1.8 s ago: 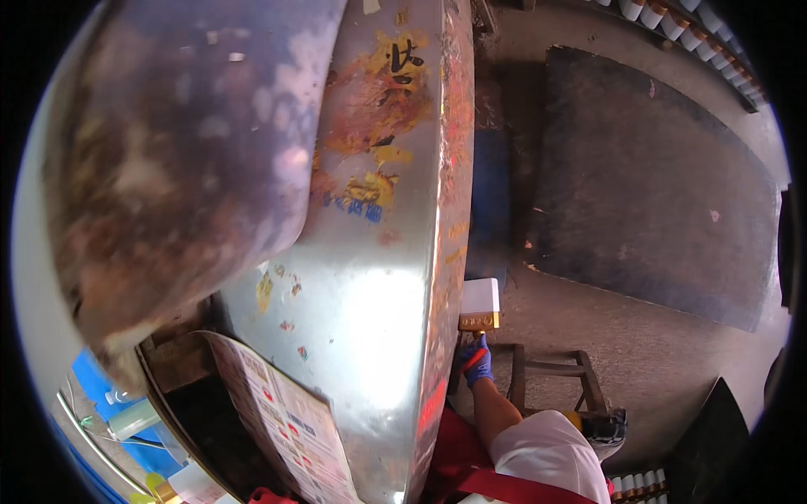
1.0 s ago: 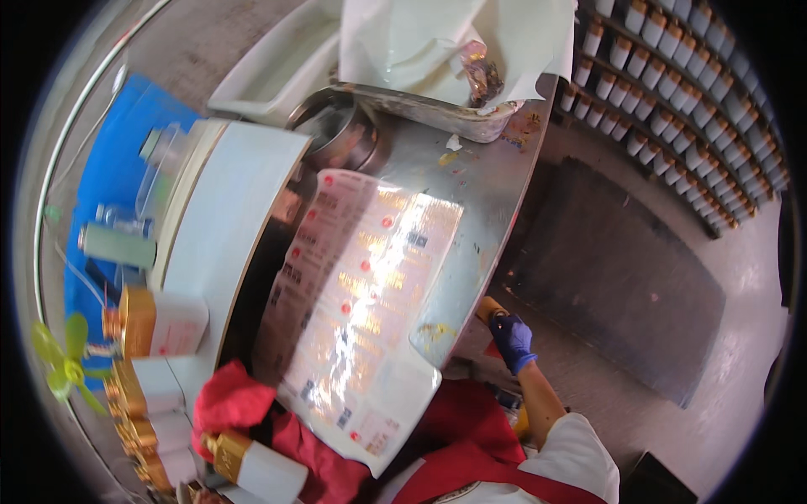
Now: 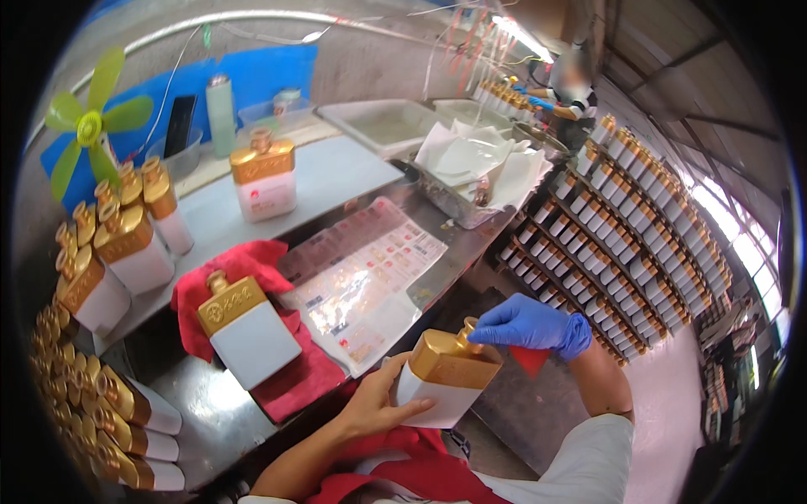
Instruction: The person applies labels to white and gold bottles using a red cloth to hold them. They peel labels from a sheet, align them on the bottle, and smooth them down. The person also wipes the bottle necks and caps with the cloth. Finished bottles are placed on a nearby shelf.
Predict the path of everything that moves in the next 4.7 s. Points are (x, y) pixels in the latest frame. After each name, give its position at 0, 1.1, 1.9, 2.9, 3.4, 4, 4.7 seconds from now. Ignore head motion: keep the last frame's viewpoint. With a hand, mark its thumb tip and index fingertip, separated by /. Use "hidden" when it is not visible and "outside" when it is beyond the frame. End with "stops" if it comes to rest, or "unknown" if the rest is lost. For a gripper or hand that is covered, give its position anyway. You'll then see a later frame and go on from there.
white and gold bottle: (448, 375) (366, 408) (375, 401) (385, 398) (387, 393) (392, 378) (421, 349)
red scraper card: (530, 359) (464, 426) (463, 419) (460, 419) (458, 417) (467, 408) (428, 378)
left hand: (429, 403)/(422, 358) (416, 413)/(413, 395) (420, 410)/(418, 391) (419, 405)/(418, 388) (418, 400)/(415, 395) (428, 410)/(426, 402) (345, 370)/(343, 363)
right hand: (474, 337)/(476, 341) (434, 400)/(439, 408) (435, 396)/(438, 403) (431, 393)/(436, 403) (429, 391)/(433, 401) (444, 381)/(448, 392) (424, 356)/(429, 361)

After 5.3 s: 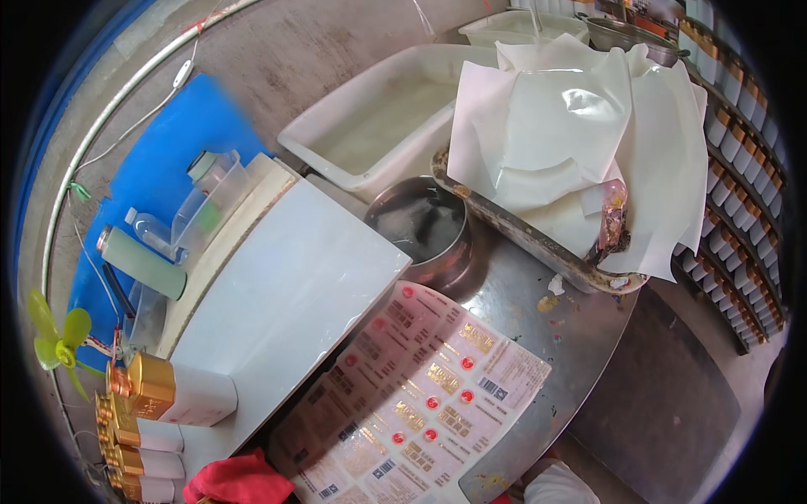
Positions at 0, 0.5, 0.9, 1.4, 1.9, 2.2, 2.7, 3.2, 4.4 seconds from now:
red scraper card: (534, 451) (531, 446) outside outside hidden hidden outside outside (518, 186)
right hand: (492, 403)/(496, 404) (529, 428)/(530, 427) (586, 491)/(572, 485) unknown

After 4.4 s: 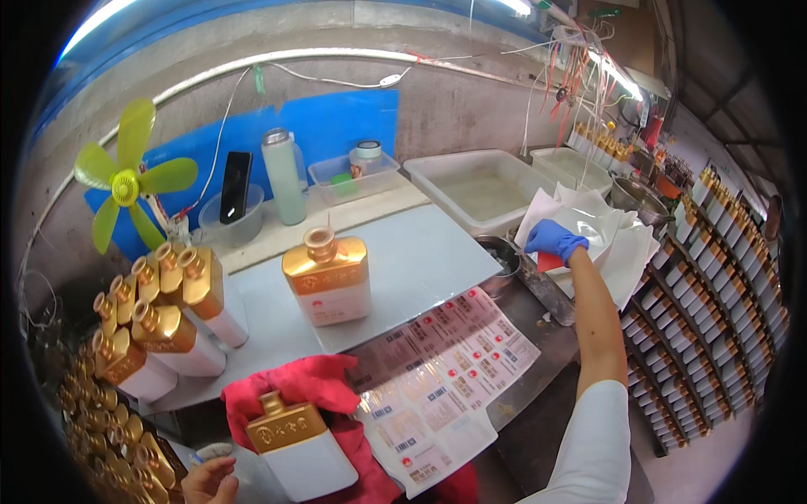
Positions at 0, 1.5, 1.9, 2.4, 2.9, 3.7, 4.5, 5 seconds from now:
red scraper card: (550, 261) (348, 425) (346, 425) (347, 426) (355, 419) (373, 459) (365, 459) (370, 431)
left hand: (233, 479)/(227, 458) (276, 410)/(248, 381) (277, 415)/(249, 380) (277, 418)/(249, 380) (274, 416)/(248, 378) (270, 419)/(247, 384) stops
right hand: (526, 251)/(530, 246) (296, 405)/(307, 403) (295, 406)/(306, 405) (297, 405)/(307, 405) (298, 399)/(301, 402) (312, 426)/(296, 403) (298, 428)/(298, 418) (309, 401)/(301, 403)

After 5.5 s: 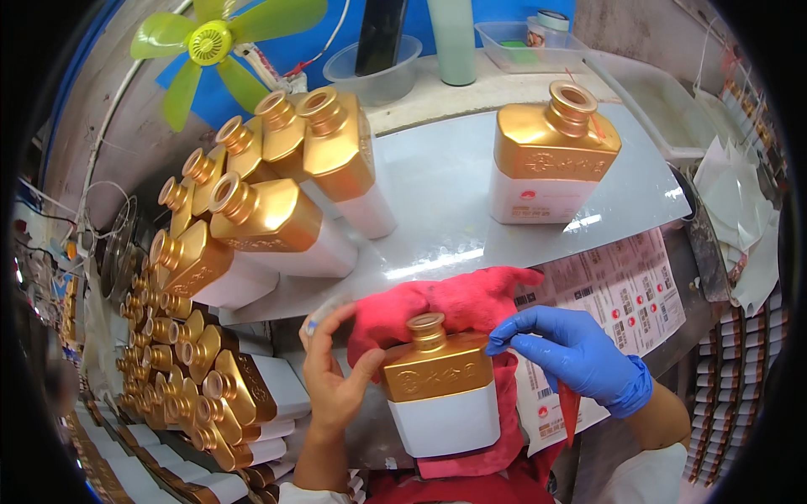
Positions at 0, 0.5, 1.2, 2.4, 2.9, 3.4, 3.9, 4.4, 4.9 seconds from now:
white and gold bottle: (443, 394) (430, 395) (417, 397) (442, 394) (459, 393) (453, 391) (444, 396) (434, 403) (438, 404)
red scraper card: (569, 409) (526, 441) (540, 429) (481, 309) (488, 271) (464, 296) (470, 295) (470, 295) (455, 291)
left hand: (388, 357)/(355, 314) (427, 403)/(417, 354) (413, 392)/(396, 343) (450, 466)/(444, 439) (479, 460)/(482, 432) (456, 462)/(467, 445) (448, 444)/(462, 425) (427, 444)/(414, 422) (436, 450)/(421, 413)
right hand: (519, 338)/(500, 335) (500, 375)/(486, 355) (531, 354)/(518, 354) (493, 308)/(496, 268) (490, 287)/(494, 211) (477, 308)/(466, 252) (480, 306)/(477, 253) (482, 306)/(477, 253) (474, 310)/(461, 253)

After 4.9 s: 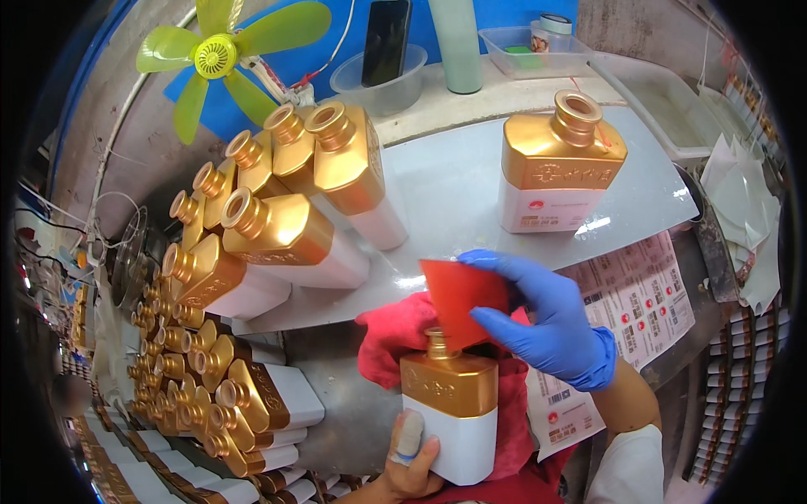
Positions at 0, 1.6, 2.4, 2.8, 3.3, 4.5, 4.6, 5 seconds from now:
white and gold bottle: (449, 412) (459, 398) (459, 398) (458, 396) (460, 396) (461, 393) (461, 394) (457, 402)
red scraper card: (464, 302) hidden (594, 389) (590, 395) (596, 398) (605, 414) (609, 417) (597, 431)
left hand: (447, 457)/(432, 421) (425, 449)/(363, 389) (420, 406)/(402, 361) (434, 427)/(427, 370) (459, 418)/(424, 356) (493, 401)/(478, 334) (491, 405)/(479, 329) (424, 455)/(389, 397)
right hand: (484, 321)/(470, 265) (558, 343)/(538, 330) (576, 355)/(555, 352) (575, 356)/(554, 357) (583, 357)/(561, 361) (595, 374)/(572, 376) (600, 377)/(577, 378) (591, 391)/(565, 392)

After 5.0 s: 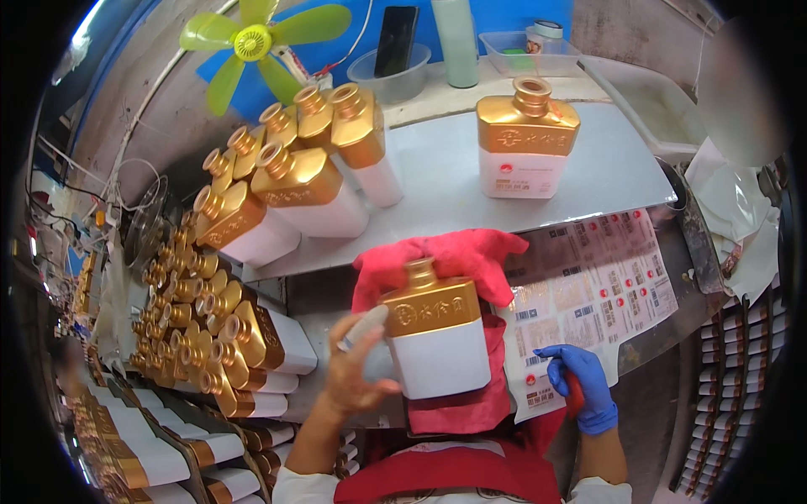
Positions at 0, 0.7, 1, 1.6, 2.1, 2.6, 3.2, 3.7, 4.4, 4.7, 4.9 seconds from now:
red scraper card: (574, 393) (610, 427) (611, 402) (578, 441) (575, 448) hidden hidden hidden hidden hidden hidden
clear label with red logo: (543, 387) (543, 387) (543, 387) (563, 396) (562, 405) (434, 367) (438, 363) stops
left hand: (403, 388)/(376, 326) (432, 389)/(394, 348) (426, 388)/(390, 349) (424, 387)/(393, 350) (442, 409)/(397, 349) (422, 373)/(387, 318) (427, 363)/(387, 314) (433, 368)/(384, 315) (434, 370)/(385, 317) (429, 368)/(386, 317) (426, 368)/(386, 317)
right hand: (566, 351)/(542, 352) (621, 386)/(618, 376) (610, 369)/(618, 354) (584, 401)/(590, 405) (579, 412)/(583, 407) (471, 367)/(478, 364) (487, 354)/(492, 341) (463, 371)/(487, 326) (473, 365)/(490, 328) stops

